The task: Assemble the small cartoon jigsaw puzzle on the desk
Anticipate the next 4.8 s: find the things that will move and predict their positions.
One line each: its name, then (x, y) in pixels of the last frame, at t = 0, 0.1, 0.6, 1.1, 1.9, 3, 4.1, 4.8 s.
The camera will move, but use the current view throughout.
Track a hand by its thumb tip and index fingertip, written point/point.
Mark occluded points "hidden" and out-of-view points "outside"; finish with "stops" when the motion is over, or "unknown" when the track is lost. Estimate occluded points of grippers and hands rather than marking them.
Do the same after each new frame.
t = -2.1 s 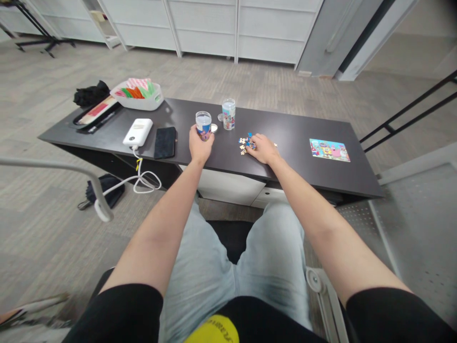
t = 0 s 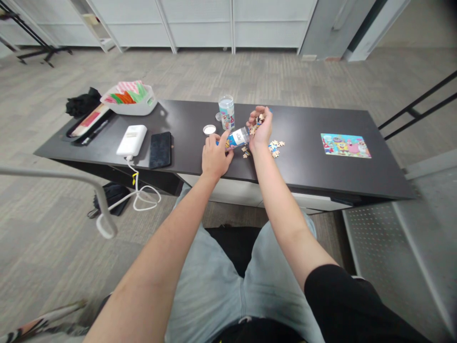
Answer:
blue cartoon puzzle tube: (237, 139) (237, 139) (237, 139) (235, 138) (236, 137) hidden (211, 132) (213, 131)
bunch of loose jigsaw pieces: (257, 122) (257, 122) (261, 120) (257, 117) (247, 129) (256, 149) (253, 147) (246, 145)
right hand: (276, 101)/(258, 110) (277, 101)/(258, 111) (274, 97)/(261, 112) (275, 98)/(252, 111) (277, 98)/(252, 106) (245, 136)/(247, 128) (251, 168)/(257, 133) (240, 147)/(243, 148)

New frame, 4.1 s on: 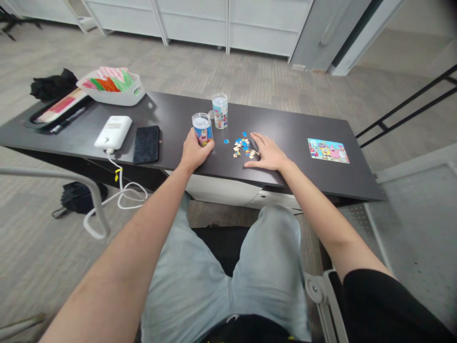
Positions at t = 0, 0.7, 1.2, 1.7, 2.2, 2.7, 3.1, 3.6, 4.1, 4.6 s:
blue cartoon puzzle tube: (203, 130) (205, 129) (206, 128) (206, 129) (206, 128) (220, 134) stops
bunch of loose jigsaw pieces: (245, 148) (238, 145) (238, 146) (238, 146) (237, 146) (255, 132) (244, 111) (240, 113) (240, 113) (234, 117)
left hand: (210, 144)/(204, 136) (212, 143)/(205, 135) (211, 144)/(206, 135) (210, 144)/(206, 134) (212, 144)/(207, 132) (216, 148)/(213, 131) stops
right hand: (242, 168)/(249, 135) (232, 147)/(234, 148) (234, 148)/(239, 152) (235, 148)/(239, 154) (235, 148)/(242, 153) (256, 103)/(258, 123) (246, 74)/(239, 101) (242, 74)/(239, 102) (234, 81)/(233, 102) (231, 80)/(233, 101)

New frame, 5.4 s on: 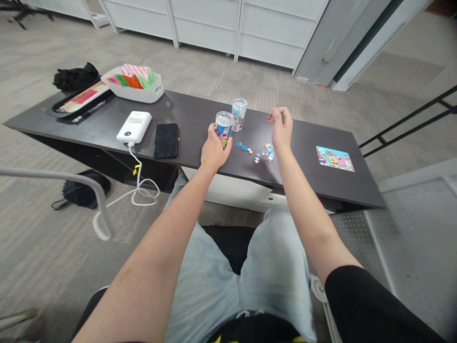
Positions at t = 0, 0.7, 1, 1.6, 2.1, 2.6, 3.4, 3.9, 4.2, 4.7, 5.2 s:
blue cartoon puzzle tube: (224, 128) (213, 127) (214, 126) (215, 127) (217, 126) (217, 126) (224, 128) (236, 135) stops
bunch of loose jigsaw pieces: (260, 152) (240, 148) (246, 152) (255, 153) (258, 154) (257, 155) (259, 155) (269, 137) (253, 127) (247, 124) (256, 155)
left hand: (228, 140)/(215, 124) (220, 139)/(205, 120) (220, 139)/(205, 120) (220, 139)/(207, 119) (222, 140)/(208, 119) (222, 141)/(209, 119) (228, 143)/(216, 120) (232, 148)/(230, 126) stops
right hand: (277, 106)/(270, 118) (232, 154)/(228, 144) (239, 155)/(240, 152) (244, 153)/(249, 150) (251, 159)/(254, 147) (253, 157)/(257, 156) (258, 152)/(270, 162) (295, 99)/(280, 125) (283, 85)/(266, 113) (281, 87)/(259, 107) (287, 87)/(256, 103)

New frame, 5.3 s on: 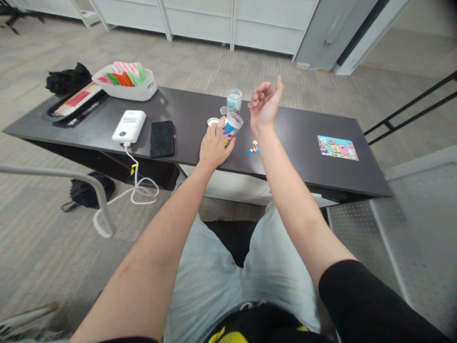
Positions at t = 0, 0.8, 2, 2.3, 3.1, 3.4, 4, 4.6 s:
right hand: (289, 72)/(260, 94) (263, 175)/(261, 155) (278, 167)/(277, 170) (281, 155)/(281, 160) (227, 116)/(230, 111) (270, 147)/(272, 147) (276, 165)/(271, 166) (249, 139)/(248, 131)

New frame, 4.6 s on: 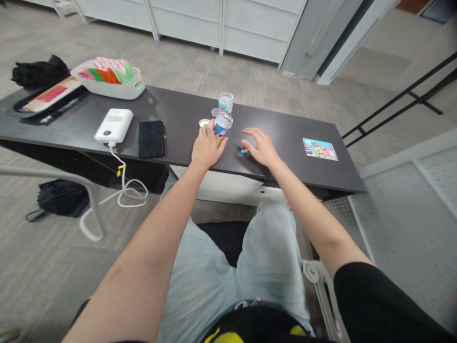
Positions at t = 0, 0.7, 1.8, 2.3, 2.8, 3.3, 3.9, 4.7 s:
blue cartoon puzzle tube: (222, 126) (221, 125) (222, 126) (221, 126) (222, 125) (221, 128) (222, 128) (208, 127)
bunch of loose jigsaw pieces: (243, 151) (247, 152) (244, 152) (254, 168) (259, 162) (227, 113) (246, 171) hidden
left hand: (225, 140)/(213, 120) (225, 139)/(212, 120) (225, 140)/(213, 121) (225, 140)/(213, 120) (225, 140)/(213, 120) (225, 140)/(213, 121) (225, 140)/(214, 121) (215, 137)/(198, 119)
right hand: (240, 141)/(239, 133) (249, 177)/(244, 163) (244, 141)/(239, 137) (255, 177)/(248, 172) (259, 163)/(253, 163) (217, 113)/(217, 106) (246, 176)/(243, 178) (281, 147)/(280, 140)

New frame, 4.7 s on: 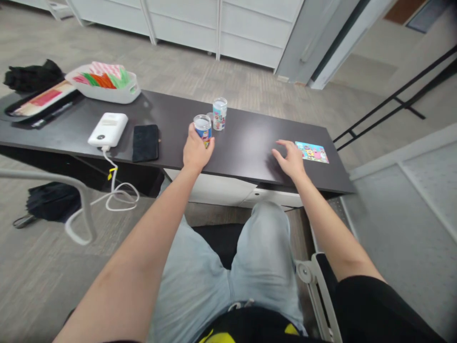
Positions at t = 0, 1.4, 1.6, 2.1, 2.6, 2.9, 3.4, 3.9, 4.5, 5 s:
blue cartoon puzzle tube: (204, 131) (190, 126) stops
assembled cartoon jigsaw puzzle: (311, 152) (256, 154) (254, 156) (252, 154) (261, 142) (261, 137) (255, 132) stops
left hand: (210, 141)/(194, 123) (263, 169)/(249, 141) (263, 171)/(248, 143) (260, 168)/(250, 140) (257, 154)/(262, 139) (258, 147)/(257, 127) (255, 146)/(246, 125) (252, 146)/(251, 124) (249, 145)/(241, 125) (249, 146)/(247, 127)
right hand: (274, 151)/(274, 143) (270, 156)/(272, 149) (271, 155)/(272, 150) (270, 156)/(272, 149) (272, 144)/(271, 142) (260, 148)/(270, 133) (256, 147)/(263, 129) (258, 143)/(259, 125) (254, 145)/(259, 127) (254, 148)/(258, 129)

